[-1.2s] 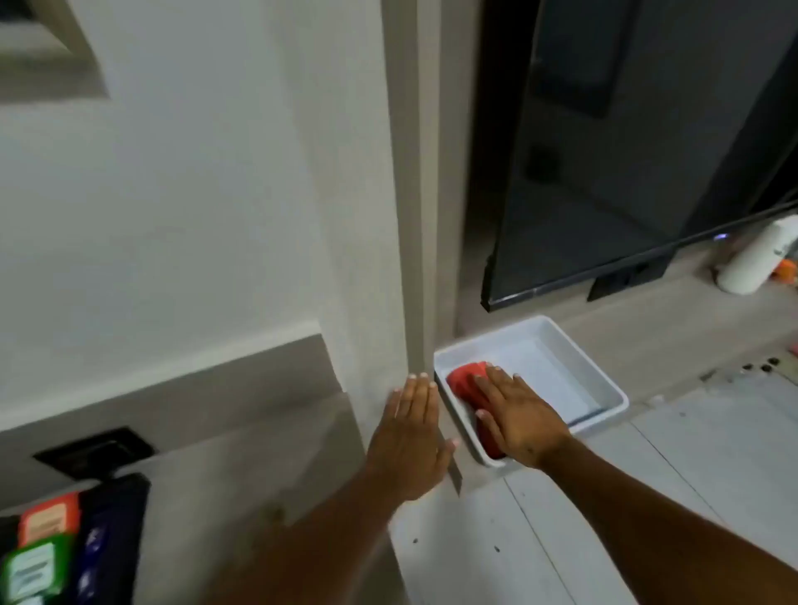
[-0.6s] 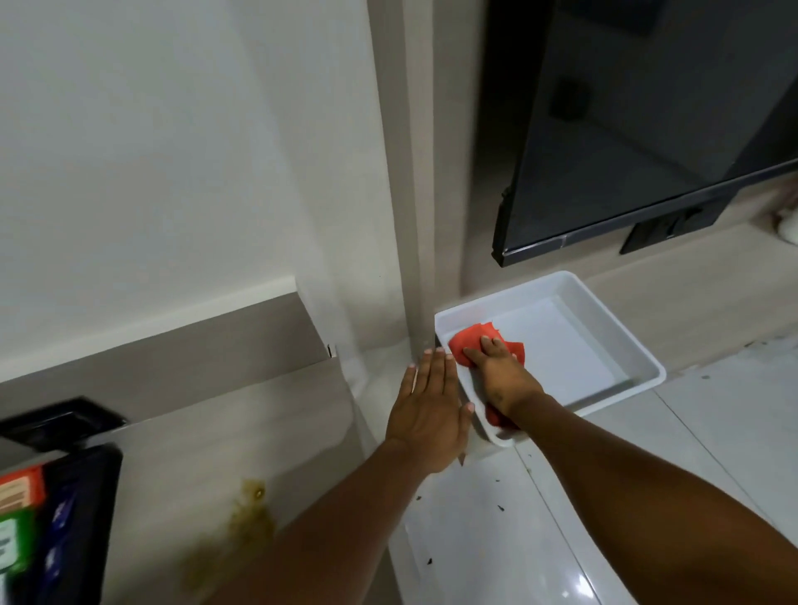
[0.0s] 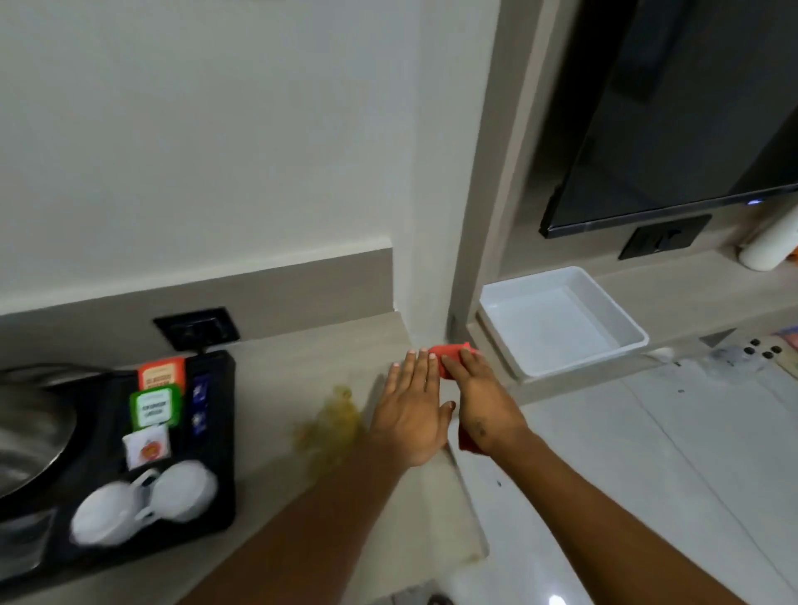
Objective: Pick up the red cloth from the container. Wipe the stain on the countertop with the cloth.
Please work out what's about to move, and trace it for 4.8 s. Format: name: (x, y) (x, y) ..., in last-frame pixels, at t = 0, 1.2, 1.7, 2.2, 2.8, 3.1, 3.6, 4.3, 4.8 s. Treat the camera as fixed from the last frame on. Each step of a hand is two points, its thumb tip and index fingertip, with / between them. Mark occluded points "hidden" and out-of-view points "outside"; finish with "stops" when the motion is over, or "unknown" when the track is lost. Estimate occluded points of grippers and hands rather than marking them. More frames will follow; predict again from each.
red cloth: (459, 389) (400, 472) (388, 415) (361, 389) (343, 375) (292, 390) (287, 399) (330, 424) (340, 459)
left hand: (448, 397)/(429, 354) (299, 564)/(271, 502) (302, 561)/(272, 498) (299, 563)/(270, 501) (299, 568)/(269, 501) (299, 567)/(269, 501) (299, 568)/(265, 500) (298, 564)/(255, 512) (297, 565)/(255, 513)
right hand: (452, 420)/(446, 351) (382, 455)/(395, 424) (370, 406)/(367, 384) (348, 390)/(335, 374) (330, 378)/(318, 370) (280, 398)/(270, 392) (270, 406)/(256, 398) (316, 430)/(294, 422) (327, 470)/(305, 454)

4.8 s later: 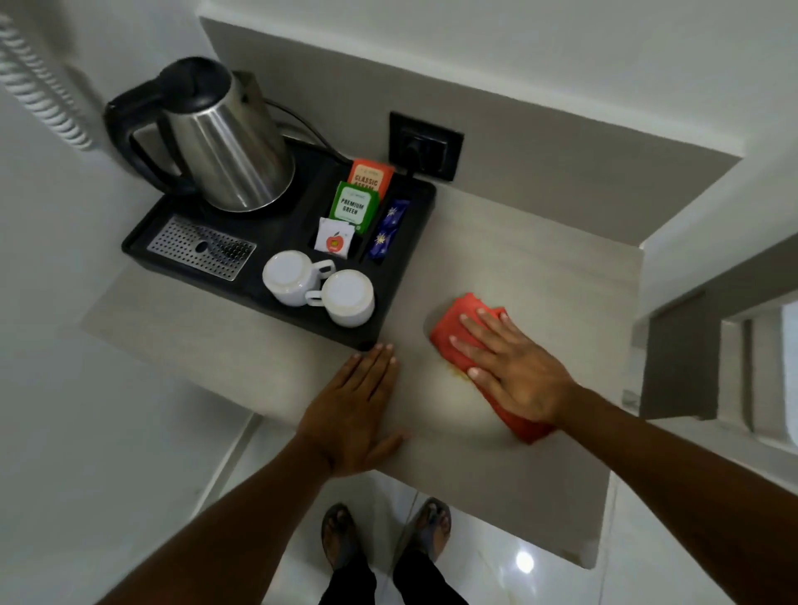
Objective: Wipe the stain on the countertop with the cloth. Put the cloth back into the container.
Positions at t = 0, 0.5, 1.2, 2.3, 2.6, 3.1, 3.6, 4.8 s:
red cloth: (490, 365) (459, 309) (447, 378) (539, 461) (522, 486) (487, 429) (591, 454) outside
left hand: (406, 425)/(391, 356) (405, 428)/(394, 361) (373, 447)/(373, 374) (407, 440)/(406, 373) (405, 440)/(404, 374) (423, 456)/(422, 387) (406, 437)/(405, 374) outside/(772, 341)
right hand: (473, 367)/(457, 336) (438, 298)/(445, 271) (423, 355)/(448, 325) (523, 434)/(540, 405) (509, 466)/(519, 430) (459, 413)/(477, 379) (596, 423)/(605, 394) (794, 348)/outside

